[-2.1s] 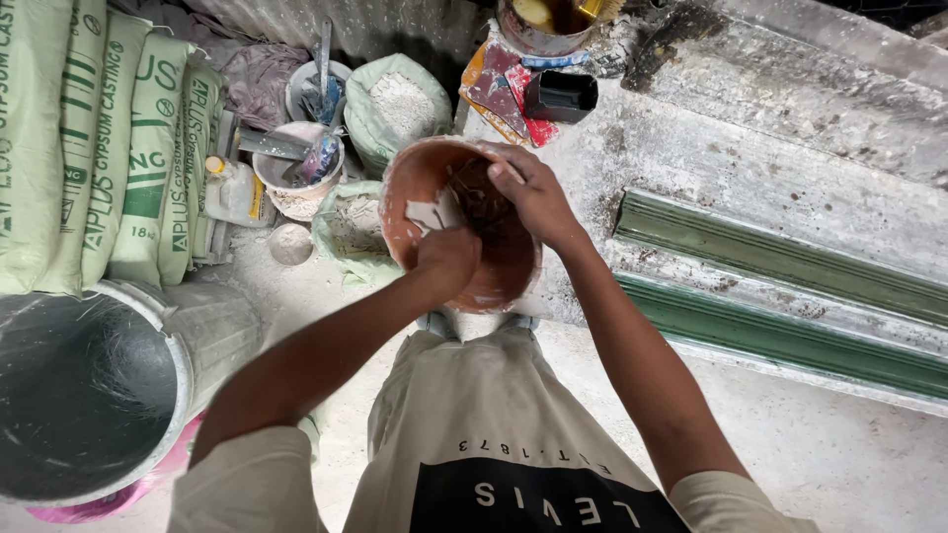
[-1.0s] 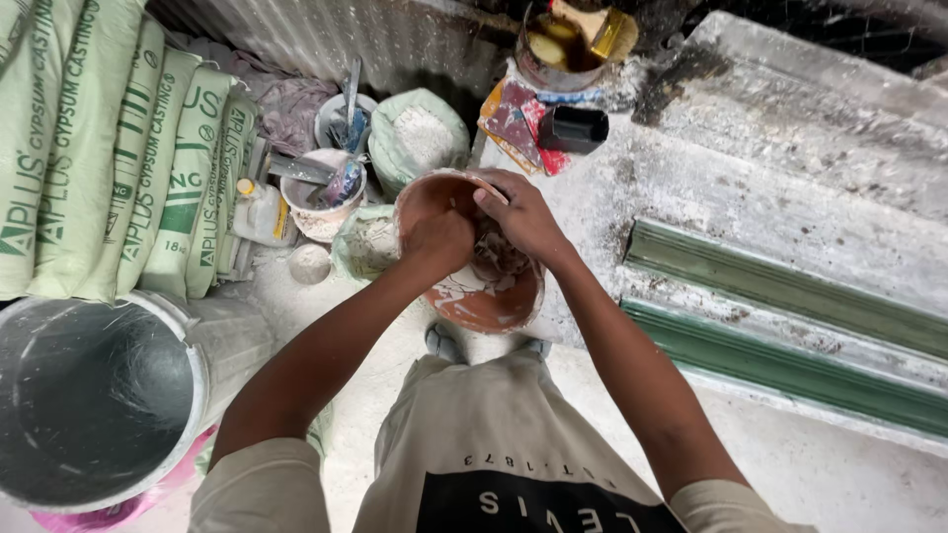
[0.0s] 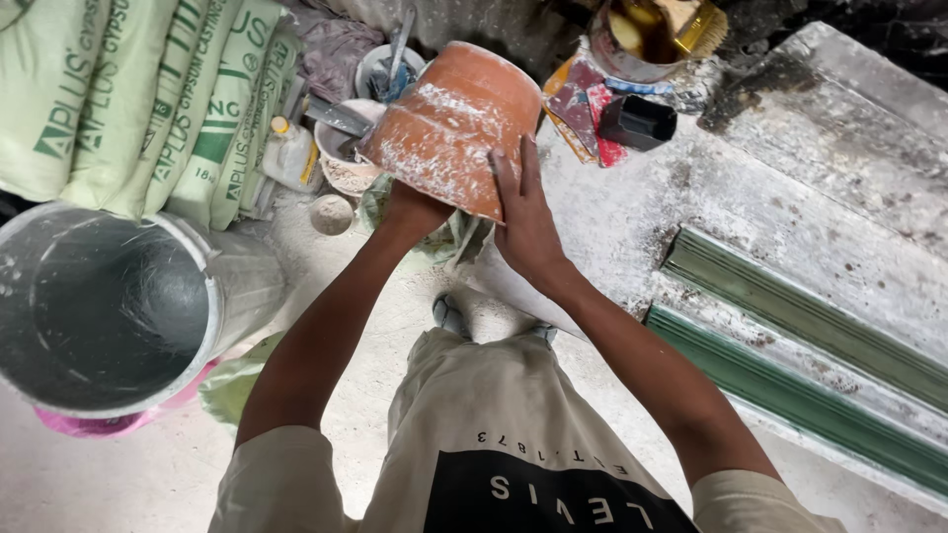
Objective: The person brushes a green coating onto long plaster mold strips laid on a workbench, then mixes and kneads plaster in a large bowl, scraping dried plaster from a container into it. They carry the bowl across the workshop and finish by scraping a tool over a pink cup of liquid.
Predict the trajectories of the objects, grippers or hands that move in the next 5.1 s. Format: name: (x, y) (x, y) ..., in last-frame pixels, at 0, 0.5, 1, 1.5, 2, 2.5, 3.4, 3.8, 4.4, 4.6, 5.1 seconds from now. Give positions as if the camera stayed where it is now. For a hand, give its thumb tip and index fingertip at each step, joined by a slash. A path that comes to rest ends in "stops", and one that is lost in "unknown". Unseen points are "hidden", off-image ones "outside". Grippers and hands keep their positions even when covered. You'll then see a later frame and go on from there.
orange plastic bucket: (455, 130) (407, 112) (407, 109) (420, 127) (642, 113) (718, 170) (688, 204) (698, 200) (641, 224) (606, 233) (588, 259)
yellow paintbrush with wooden handle: (689, 21) (689, 21) (689, 21) (689, 21) (689, 21) (689, 21) outside outside (607, 146) (623, 223) (551, 267)
metal putty scraper: hidden hidden hidden hidden (498, 171) (560, 118) hidden hidden (564, 113) stops
left hand: (463, 182)/(462, 157) (431, 148)/(424, 122) (435, 175)/(428, 158) (467, 194)/(460, 185) (503, 190)/(483, 189) (582, 148)/(555, 126) outside (676, 4)/(661, 1) (625, 137)/(617, 115) (644, 240)/(643, 218) (586, 256)/(561, 236)
right hand: (503, 209)/(493, 145) (451, 175)/(417, 126) (450, 182)/(435, 171) (481, 194)/(473, 173) (697, 188)/(703, 160) (762, 230)/(760, 211) (741, 249)/(727, 242) (748, 249)/(732, 243) (700, 276)/(689, 258) (671, 281)/(673, 250) (642, 312)/(656, 258)

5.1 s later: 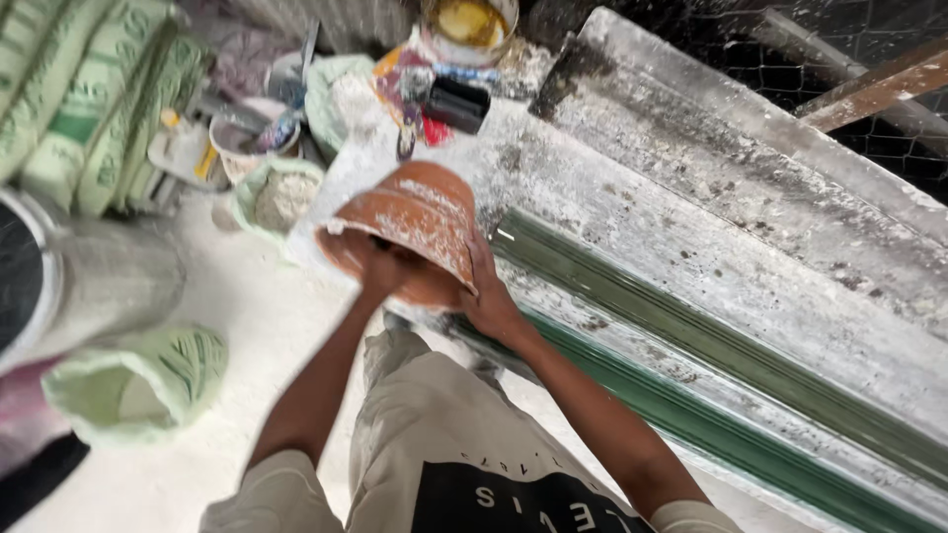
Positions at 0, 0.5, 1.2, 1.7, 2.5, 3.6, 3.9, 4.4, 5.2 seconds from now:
orange plastic bucket: (403, 232) (404, 233) (426, 245) (422, 237) (419, 245) (442, 236) (439, 226) (435, 233) (408, 230)
yellow paintbrush with wooden handle: (385, 246) (372, 259) (430, 253) (417, 222) (435, 243) (470, 261) (437, 209) (446, 226) (458, 234)
left hand: (420, 236)/(400, 217) (384, 256)/(379, 244) (428, 243)/(445, 213) (473, 219)/(468, 222) (429, 222)/(440, 209) (469, 270)/(459, 264) (421, 197)/(427, 184) (471, 231)/(464, 236) (455, 244)/(450, 232)
right hand: (466, 290)/(468, 232) (469, 279)/(470, 219) (476, 224)/(482, 184) (458, 188)/(445, 169) (409, 182)/(387, 172) (485, 166)/(466, 155) (493, 161)/(475, 149) (470, 170)/(455, 159) (395, 153)/(383, 149)

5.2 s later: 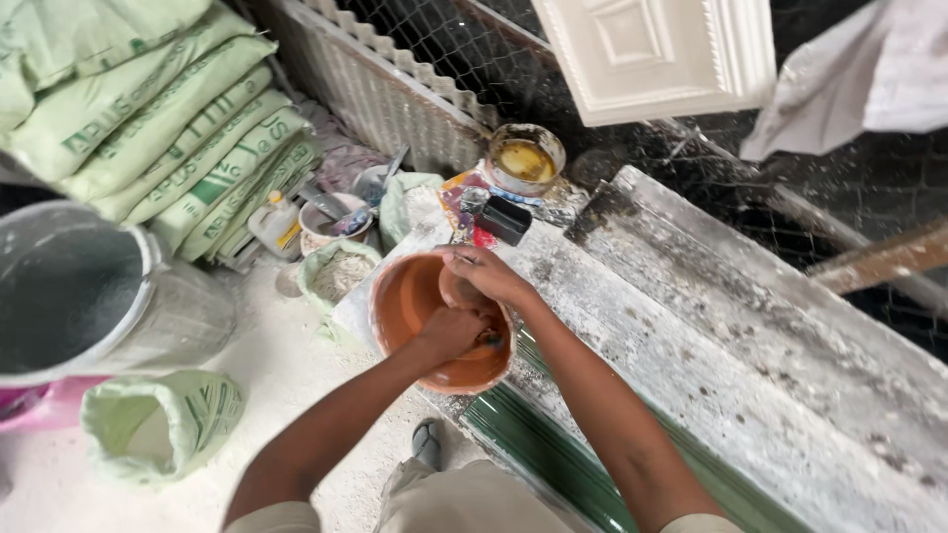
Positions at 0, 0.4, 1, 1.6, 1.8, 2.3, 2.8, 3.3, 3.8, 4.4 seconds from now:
orange plastic bucket: (443, 321) (440, 322) (445, 316) (446, 328) (446, 330) (441, 323) (436, 322) (445, 331) (546, 296) (635, 508)
yellow paintbrush with wooden handle: (486, 335) (463, 338) (465, 328) (450, 293) (485, 356) (477, 351) (471, 334) (447, 332) (427, 234) (547, 177)
left hand: (482, 343)/(480, 332) (449, 351)/(443, 350) (486, 345)/(473, 351) (451, 301)/(444, 304) (478, 329)/(486, 317) (464, 335)/(481, 325) (478, 344)/(484, 319) (475, 334)/(471, 341) (443, 236)/(445, 227) (554, 174)/(554, 174)
right hand: (446, 256)/(437, 252) (434, 251)/(428, 249) (458, 239)/(449, 237) (448, 263)/(436, 263) (443, 270)/(432, 267) (442, 257)/(433, 254) (435, 256)/(424, 253) (478, 280)/(463, 272) (611, 315)/(620, 293) outside

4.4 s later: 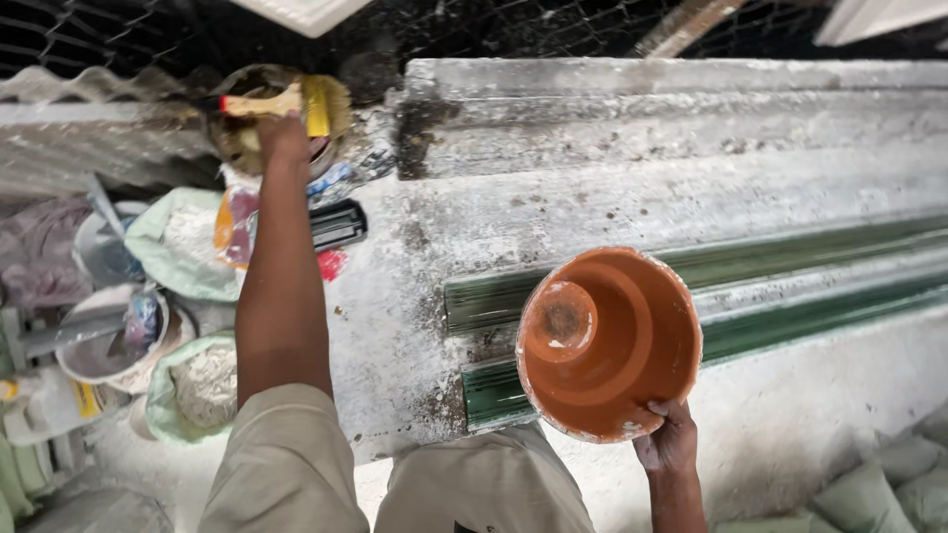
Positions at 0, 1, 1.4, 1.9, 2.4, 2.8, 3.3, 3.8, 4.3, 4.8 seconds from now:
orange plastic bucket: (609, 345) outside (872, 477) outside outside outside outside outside outside outside
left hand: (294, 96)/(293, 93) (824, 449)/(801, 436) (821, 408)/(805, 395) outside outside outside outside outside outside outside
right hand: (656, 405)/(654, 366) outside (841, 518)/(859, 507) outside outside outside outside outside outside outside

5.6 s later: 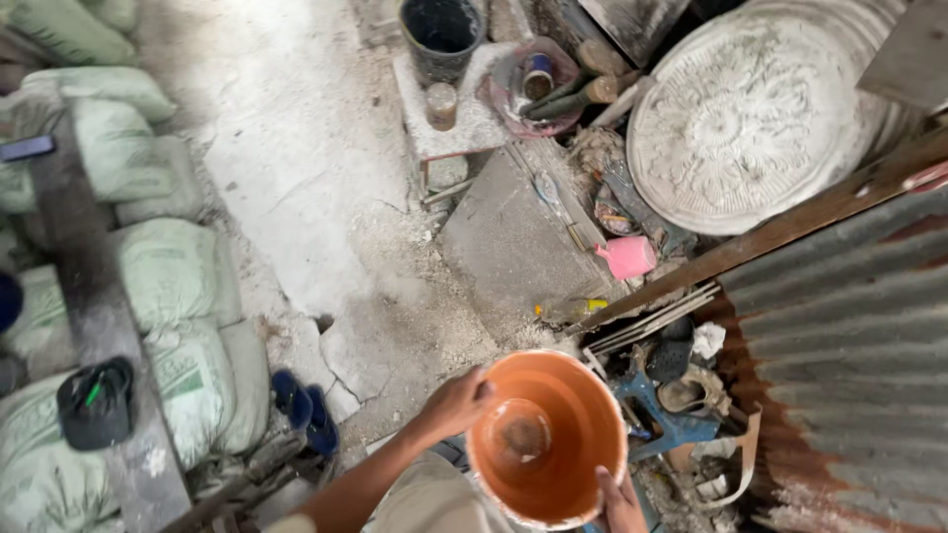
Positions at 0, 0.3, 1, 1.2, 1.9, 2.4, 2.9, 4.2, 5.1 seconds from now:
orange plastic bucket: (545, 438) (496, 442) (441, 419) (459, 403) (466, 334) stops
pink plastic water dipper: (628, 258) (628, 258) (628, 258) (628, 258) hidden hidden hidden (554, 362) (555, 361)
left hand: (489, 386)/(485, 377) (428, 440)/(421, 423) (404, 465)/(390, 446) (422, 443)/(420, 439) (448, 365)/(438, 368) unknown
right hand: (600, 462)/(605, 444) (567, 434)/(570, 421) (512, 432)/(512, 419) (516, 425)/(518, 421) (509, 388)/(512, 380) (525, 393)/(524, 379) (571, 406)/(572, 394) (581, 373)/(580, 360) (584, 380)/(580, 366)

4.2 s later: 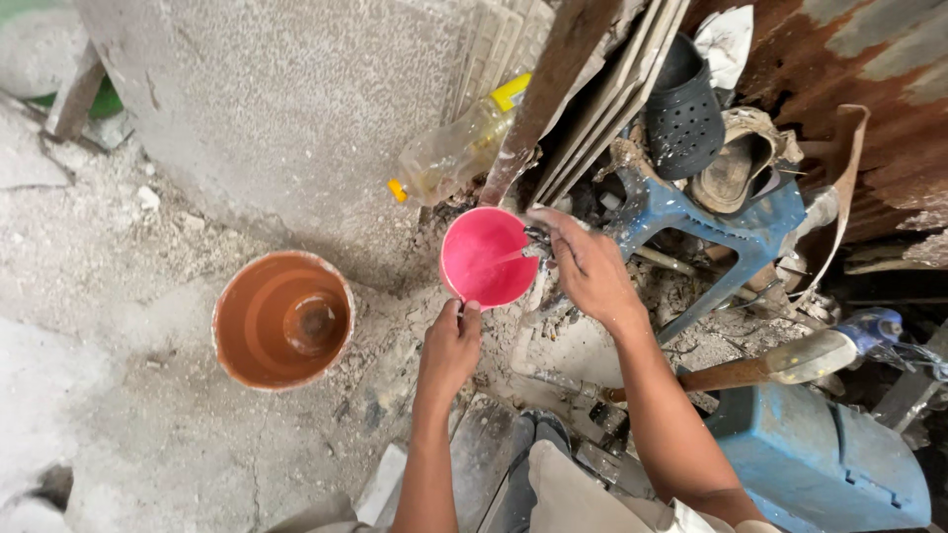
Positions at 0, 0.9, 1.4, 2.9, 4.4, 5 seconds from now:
pink plastic water dipper: (489, 258) (492, 255) (493, 250) (473, 271) (494, 258) (490, 254)
left hand: (472, 303)/(470, 316) (480, 299)/(476, 318) (482, 295)/(488, 308) (460, 309)/(458, 321) (480, 302)/(480, 319) (476, 298)/(476, 316)

